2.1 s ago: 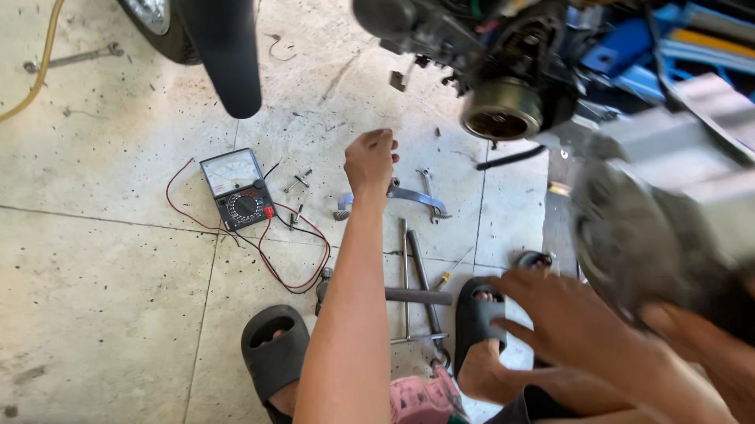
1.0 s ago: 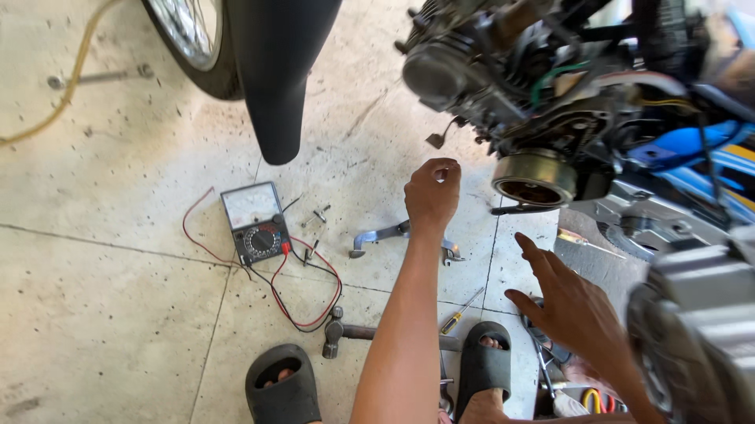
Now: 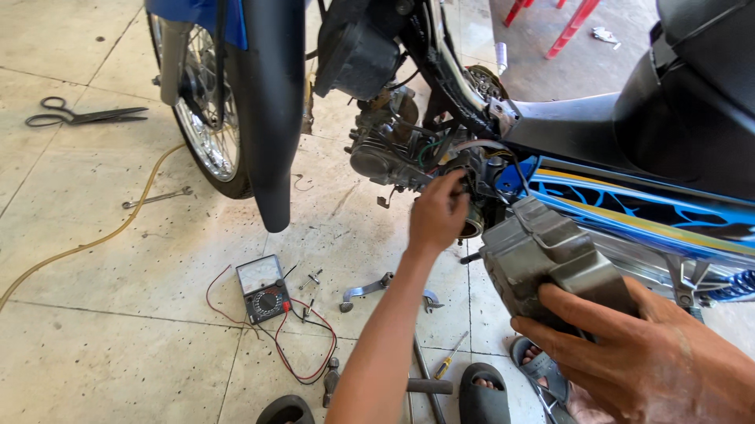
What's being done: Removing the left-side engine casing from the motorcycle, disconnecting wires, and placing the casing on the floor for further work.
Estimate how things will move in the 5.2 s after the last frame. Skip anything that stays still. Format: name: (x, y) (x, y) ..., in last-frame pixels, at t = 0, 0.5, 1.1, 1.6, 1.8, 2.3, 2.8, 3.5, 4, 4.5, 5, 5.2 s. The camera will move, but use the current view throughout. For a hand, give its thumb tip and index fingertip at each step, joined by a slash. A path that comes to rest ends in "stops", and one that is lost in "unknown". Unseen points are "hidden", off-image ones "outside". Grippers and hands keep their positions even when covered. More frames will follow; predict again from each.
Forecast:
left hand: (464, 199)/(464, 176) (491, 186)/(503, 156) (489, 185)/(495, 162) (493, 181)/(488, 180) (485, 191)/(484, 187) (485, 199)/(489, 203) (475, 205)/(487, 211) (501, 189)/(492, 189) (483, 192)/(481, 189) (473, 179)/(488, 167) (475, 179)/(496, 172) (474, 176)/(496, 175)
right hand: (603, 323)/(553, 326) (597, 313)/(537, 313) (605, 358)/(555, 345) (618, 348)/(570, 337) (588, 391)/(547, 352) (653, 314)/(636, 322) (504, 191)/(493, 204) (497, 204)/(491, 220) (487, 177)/(487, 184) (482, 186)/(483, 190) (482, 192)/(482, 200) (489, 185)/(488, 193)

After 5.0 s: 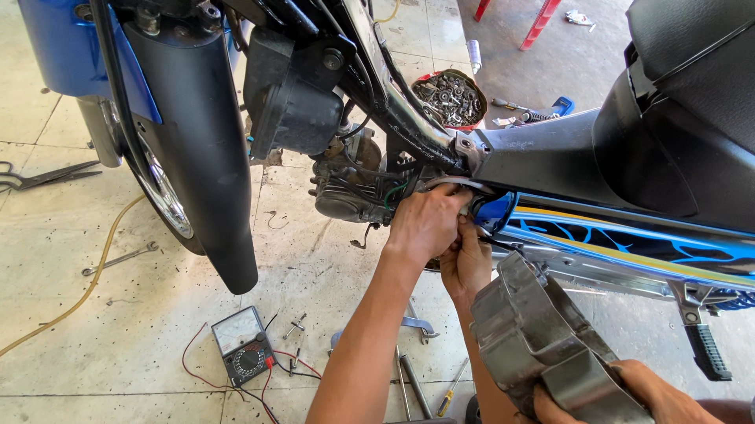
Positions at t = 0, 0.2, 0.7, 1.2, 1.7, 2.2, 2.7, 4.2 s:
analog multimeter with test leads: (243, 345) (243, 345) (243, 345) (243, 345) (243, 345) (243, 345) (245, 337) outside
left hand: (451, 216)/(474, 205) (449, 214)/(474, 208) (451, 214)/(470, 214) (451, 215)/(474, 213) (450, 221)/(477, 213) (329, 237)/(341, 235) (283, 361)/(234, 352) outside/(557, 381)
right hand: (462, 224)/(463, 233) (468, 219)/(468, 228) (458, 217)/(459, 227) (460, 216)/(459, 223) (424, 287)/(417, 287) (413, 374)/(410, 370) outside/(432, 409) outside/(584, 394)

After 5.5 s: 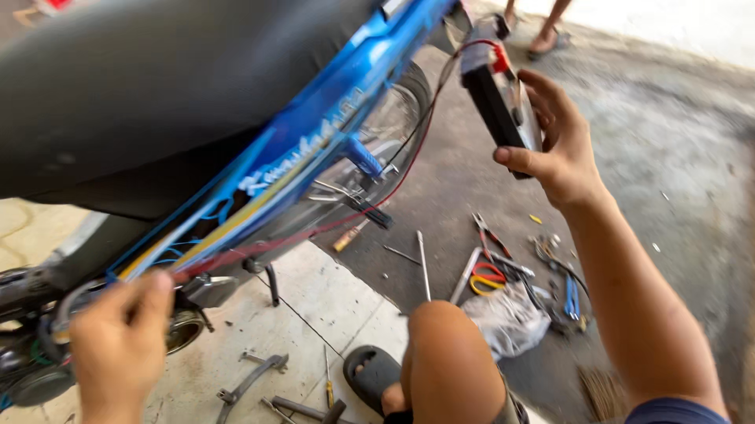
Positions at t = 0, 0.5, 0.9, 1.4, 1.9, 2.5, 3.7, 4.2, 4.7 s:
analog multimeter with test leads: (500, 104) outside hidden hidden hidden hidden hidden hidden hidden
bunch of hammer and long wrenches: (304, 411) (304, 411) (304, 411) (304, 411) outside outside (301, 347) (356, 297) (339, 305)
left hand: (153, 283)/(160, 278) outside (15, 236)/outside outside outside outside outside outside/(164, 417) outside
right hand: (497, 152)/(521, 72) outside unknown

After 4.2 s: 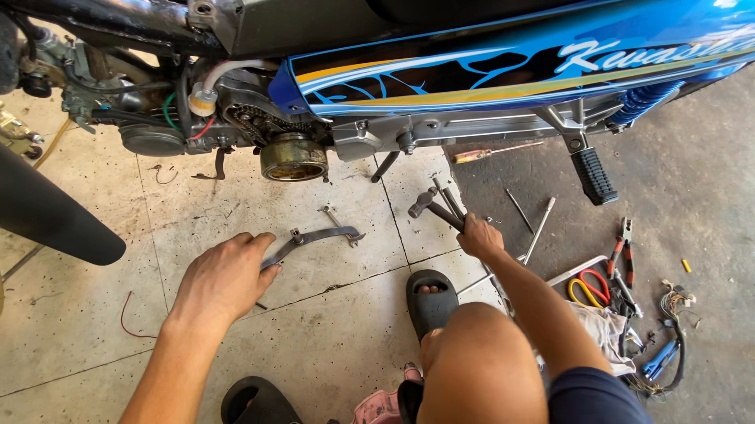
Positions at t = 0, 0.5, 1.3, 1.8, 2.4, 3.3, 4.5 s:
bunch of hammer and long wrenches: (462, 226) (441, 221) (453, 234) stops
curved metal gear shift lever: (303, 238) (303, 238) (303, 238) (304, 240) (393, 230) (444, 216) (459, 224)
left hand: (271, 278)/(271, 247) (267, 285)/(265, 256) (272, 280)/(270, 250) (265, 284)/(257, 254) (263, 287)/(256, 254) (281, 293)/(274, 259) (448, 230)/(462, 200)
right hand: (459, 242)/(469, 234) (432, 237)/(448, 215) (394, 232)/(404, 210) (354, 241)/(348, 229) (432, 256)/(425, 259) (456, 252)/(463, 241) (718, 114)/(715, 113)

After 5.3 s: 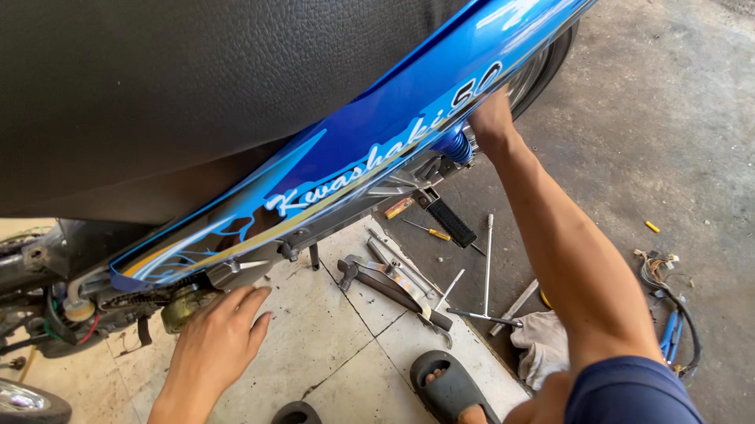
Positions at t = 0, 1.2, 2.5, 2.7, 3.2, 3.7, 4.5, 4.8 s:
left hand: (268, 322)/(268, 297) (335, 274)/(342, 255) (368, 229)/(361, 201) (367, 229)/(361, 201) (382, 271)/(391, 241) (443, 307)/(454, 302) outside/(216, 419) outside
right hand: (453, 89)/(466, 106) (518, 97)/(500, 112) (518, 106)/(497, 122) (512, 103)/(496, 118) (512, 47)/(520, 60) (443, 104)/(436, 103) (311, 369)/(299, 333) (257, 402)/(245, 369)

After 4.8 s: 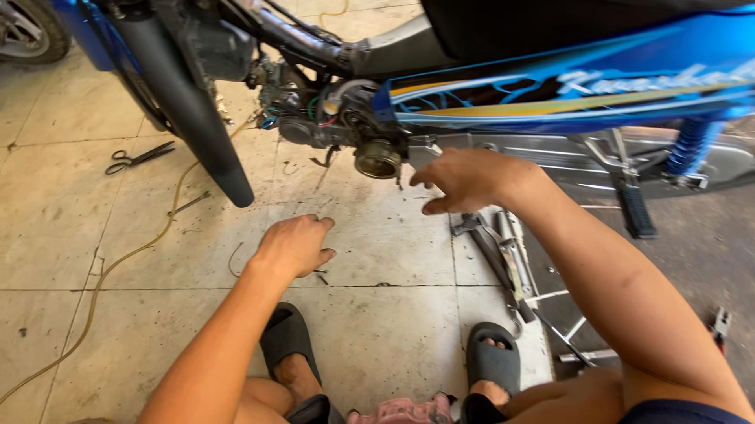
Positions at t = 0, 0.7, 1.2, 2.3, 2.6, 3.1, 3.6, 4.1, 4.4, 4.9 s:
left hand: (331, 258)/(329, 232) (289, 166)/(286, 162) (274, 170)/(270, 168) (275, 121)/(259, 106) (277, 122)/(263, 113) (275, 126)/(266, 124) (327, 143)/(328, 129) (320, 139)/(323, 134) stops
right hand: (427, 213)/(422, 194) (330, 213)/(329, 199) (347, 274)/(346, 255) (359, 239)/(360, 234) (360, 240)/(364, 237) (352, 230)/(354, 227) (347, 91)/(347, 90) (350, 104)/(354, 99) (348, 105)/(353, 100) (348, 98)/(351, 97)

